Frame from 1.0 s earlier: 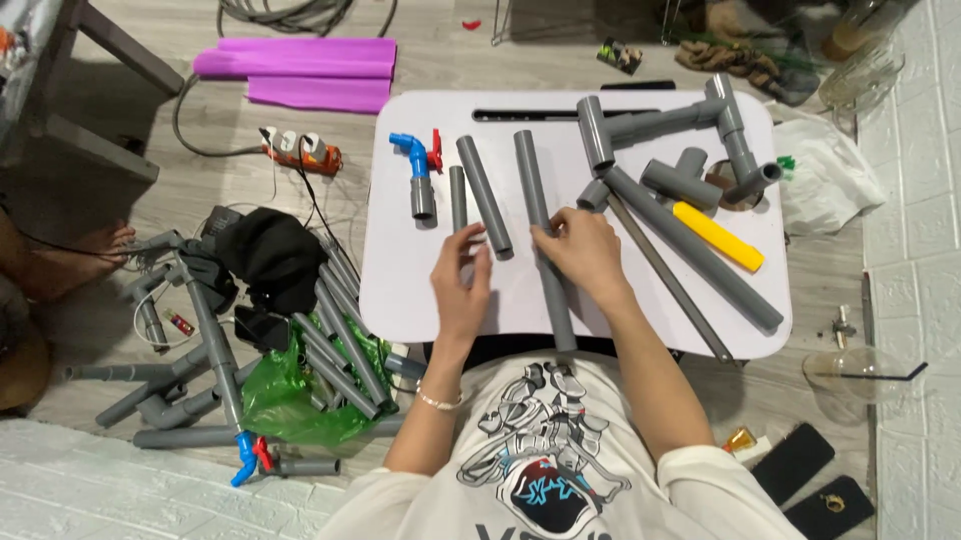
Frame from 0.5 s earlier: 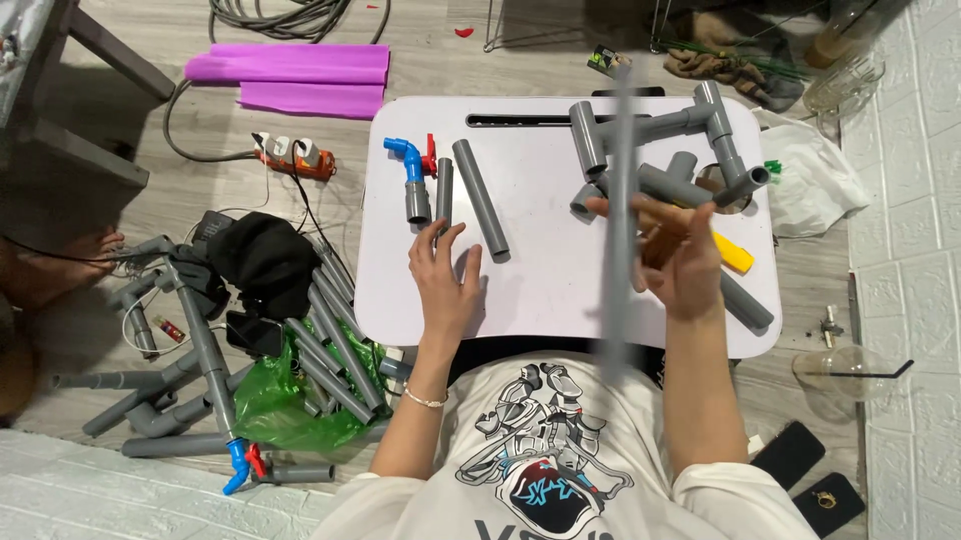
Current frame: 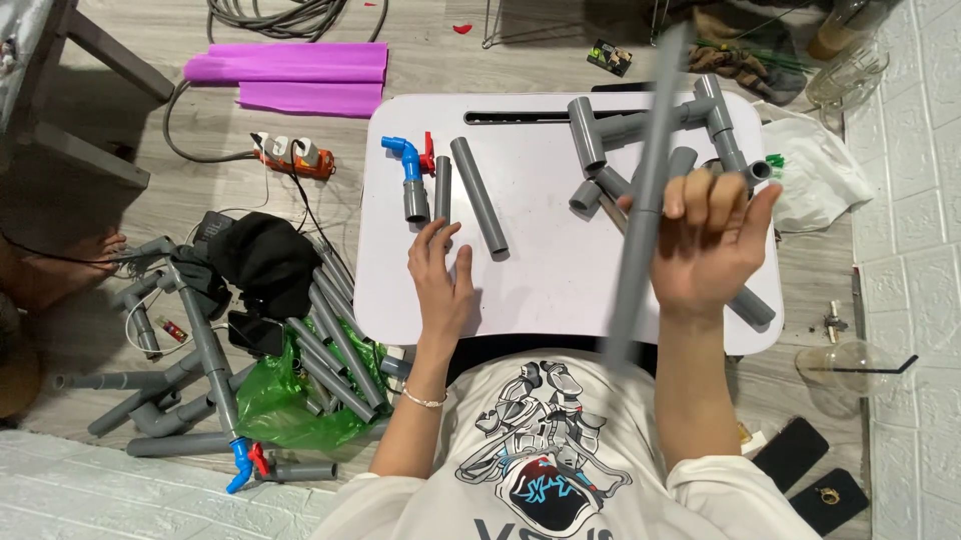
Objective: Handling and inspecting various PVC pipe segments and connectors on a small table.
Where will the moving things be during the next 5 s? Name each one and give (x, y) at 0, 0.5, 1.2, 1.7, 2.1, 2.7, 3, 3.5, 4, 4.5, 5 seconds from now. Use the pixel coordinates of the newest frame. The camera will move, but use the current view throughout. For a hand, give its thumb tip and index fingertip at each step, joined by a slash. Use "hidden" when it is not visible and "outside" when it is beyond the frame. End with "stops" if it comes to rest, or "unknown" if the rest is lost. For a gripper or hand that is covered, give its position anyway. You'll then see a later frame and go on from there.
long gray PVC pipe: (646, 207) (619, 189) (697, 204) (694, 166) (659, 193) (665, 175) (663, 210) (659, 167) (634, 235) (647, 199) (621, 180)
right hand: (772, 188)/(715, 227) (757, 185)/(666, 123) (776, 226)/(683, 280) (844, 183)/(849, 119) (835, 197)/(749, 95) (761, 230)/(686, 271) (823, 208)/(734, 237) (793, 184)/(743, 88) (733, 236)/(608, 188) (750, 230)/(694, 282) (747, 171)/(771, 77)

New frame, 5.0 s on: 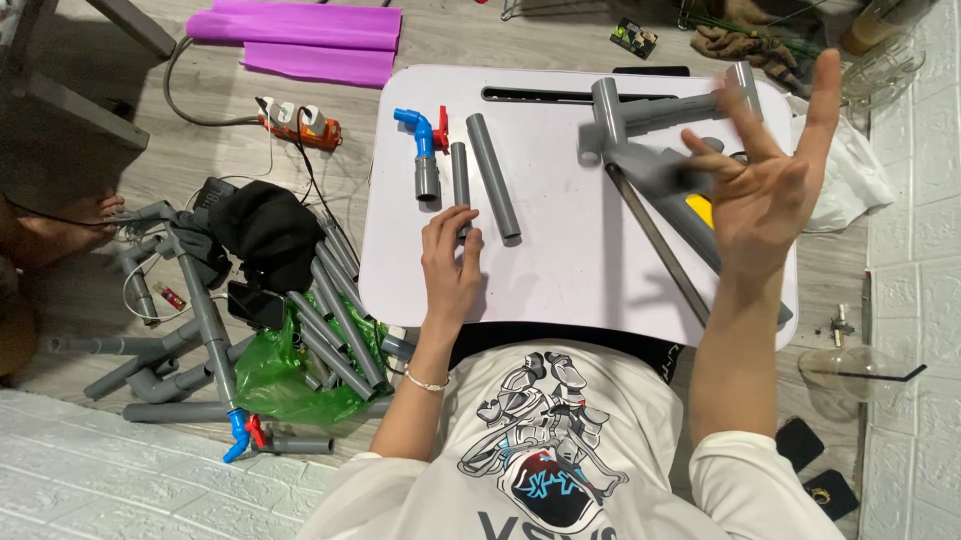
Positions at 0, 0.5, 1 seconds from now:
long gray PVC pipe: (649, 168) (544, 255) (556, 253)
medium gray PVC pipe: (494, 177) (476, 152) (476, 158)
left hand: (473, 229)/(476, 213) (488, 187)/(482, 162) (482, 89)/(478, 59)
right hand: (791, 166)/(819, 66) (529, 211)/(527, 184) (559, 199)/(550, 169)

